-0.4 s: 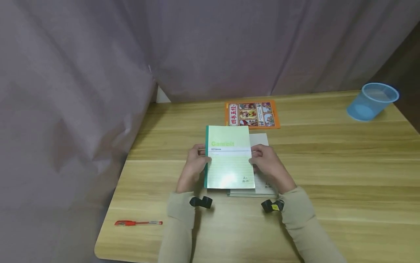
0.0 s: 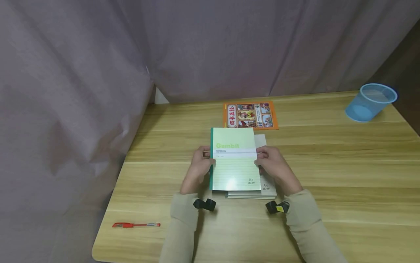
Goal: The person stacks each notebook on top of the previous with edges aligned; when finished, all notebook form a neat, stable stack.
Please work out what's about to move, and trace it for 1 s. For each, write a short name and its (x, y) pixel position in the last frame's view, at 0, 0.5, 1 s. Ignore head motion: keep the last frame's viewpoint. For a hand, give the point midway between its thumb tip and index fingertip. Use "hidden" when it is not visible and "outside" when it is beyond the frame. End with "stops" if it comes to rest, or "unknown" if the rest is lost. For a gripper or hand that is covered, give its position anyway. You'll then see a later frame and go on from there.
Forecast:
light green Gambit notebook: (235, 159) (243, 161) (248, 164)
left hand: (221, 153) (227, 154) (231, 156)
right hand: (261, 156) (269, 157) (274, 161)

